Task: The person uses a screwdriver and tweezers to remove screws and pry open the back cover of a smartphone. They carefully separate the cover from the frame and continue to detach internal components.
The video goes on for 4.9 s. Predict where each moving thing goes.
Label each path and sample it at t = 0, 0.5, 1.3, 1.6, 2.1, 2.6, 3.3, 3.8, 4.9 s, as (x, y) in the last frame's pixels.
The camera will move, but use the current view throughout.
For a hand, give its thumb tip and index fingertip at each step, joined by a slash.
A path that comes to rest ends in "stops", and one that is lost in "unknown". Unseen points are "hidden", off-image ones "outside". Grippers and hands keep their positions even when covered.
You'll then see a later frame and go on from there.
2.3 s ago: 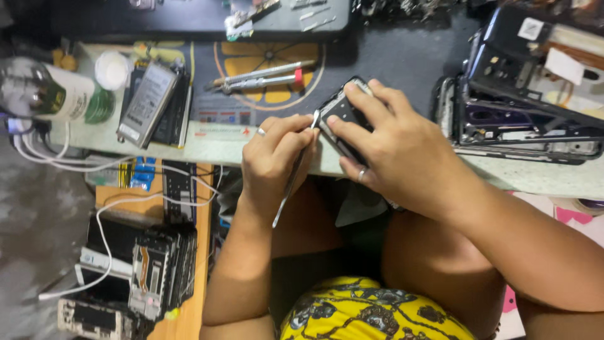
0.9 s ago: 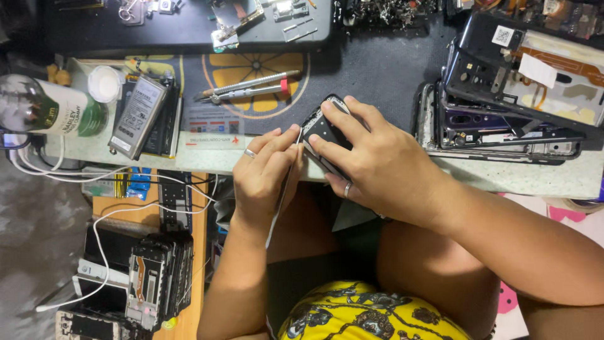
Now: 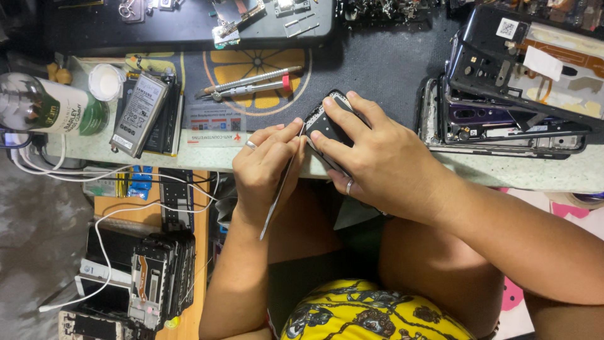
opened smartphone frame with dotted black panel: (352, 156) (356, 154) stops
right hand: (336, 173)/(316, 134) (327, 169)/(321, 133) (312, 124)/(316, 123) (312, 128)/(320, 126) (308, 130)/(319, 128) (317, 117)/(317, 112) (334, 124)/(321, 116) (319, 124)/(323, 120) (314, 123)/(325, 125)

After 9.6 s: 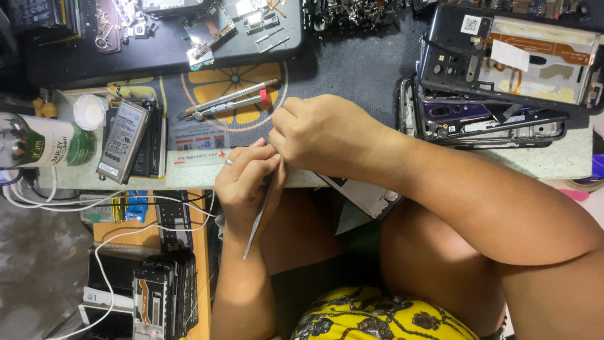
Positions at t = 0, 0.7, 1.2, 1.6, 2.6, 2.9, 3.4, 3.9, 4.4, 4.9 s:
right hand: (294, 141)/(299, 139) (300, 135)/(296, 130) (299, 125)/(298, 117) (302, 155)/(293, 149) (298, 137)/(307, 135) (297, 139)/(307, 137) (294, 140)/(304, 137) (299, 142)/(306, 138) (294, 137)/(305, 136) (306, 113)/(297, 103)

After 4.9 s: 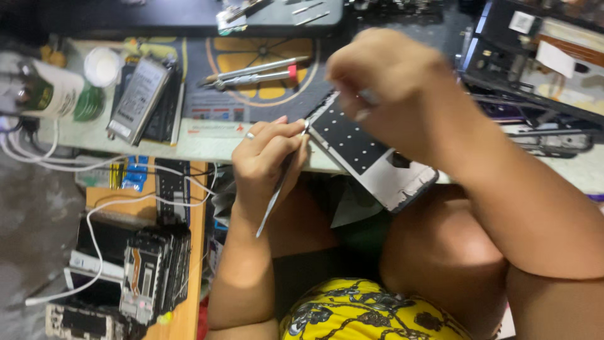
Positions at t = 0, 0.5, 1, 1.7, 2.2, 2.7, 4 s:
thin metal pry tool: (282, 179) (278, 174) (259, 168) (304, 225) (256, 181) (273, 168) (252, 169)
opened smartphone frame with dotted black panel: (370, 148) (370, 148) (358, 144) (399, 161) (364, 135) (357, 125) (353, 134)
left hand: (307, 135)/(299, 139) (305, 134)/(296, 139) (292, 139)/(283, 141) (330, 175)/(328, 172) (288, 140)/(278, 136) (296, 132)/(294, 126) (283, 123)/(279, 113)
right hand: (350, 87)/(344, 74) (371, 160)/(367, 147) (353, 183)/(335, 115) (422, 211)/(386, 169) (361, 136)/(347, 109) (353, 129)/(340, 93) (341, 163)/(326, 97)

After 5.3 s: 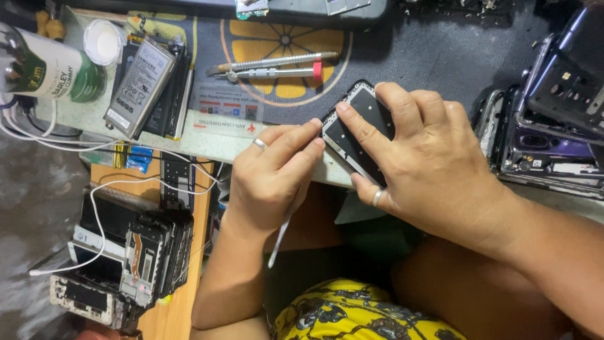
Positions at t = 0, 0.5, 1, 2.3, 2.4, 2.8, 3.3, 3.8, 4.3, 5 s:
thin metal pry tool: (295, 198) (300, 185) (299, 180) (283, 173) (285, 171) (275, 179) (291, 180) stops
opened smartphone frame with dotted black panel: (379, 151) (383, 149) (384, 149) (385, 155) (385, 154) (384, 154) (394, 150) (390, 154) stops
left hand: (314, 149)/(319, 138) (323, 140)/(325, 128) (324, 137)/(327, 127) (325, 136)/(322, 130) (325, 135)/(324, 128) (324, 138)/(322, 133) (326, 141)/(324, 139) (329, 143)/(321, 141) stops
right hand: (360, 177)/(345, 106) (360, 178)/(348, 107) (363, 179)/(351, 108) (361, 180)/(351, 109) (362, 180)/(351, 110) (360, 179)/(354, 110) (348, 111)/(350, 106) (346, 119)/(356, 117) (347, 123)/(360, 124) (340, 123)/(353, 126)

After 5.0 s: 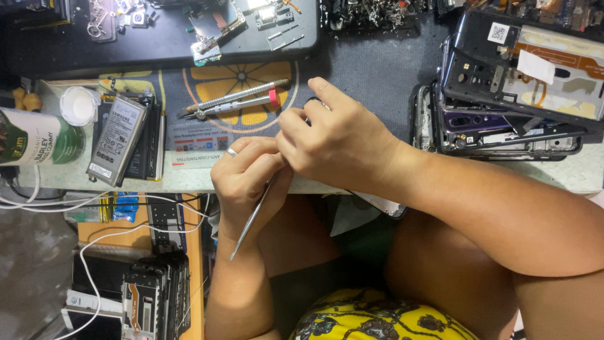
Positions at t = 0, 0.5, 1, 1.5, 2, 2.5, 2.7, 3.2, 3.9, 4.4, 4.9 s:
right hand: (297, 139)/(308, 139) (298, 139)/(310, 139) (299, 136)/(311, 138) (296, 133)/(306, 140) (293, 126)/(301, 127) (300, 125)/(301, 122) (301, 121)/(305, 116) (334, 155)/(337, 152) (339, 192)/(308, 141) stops

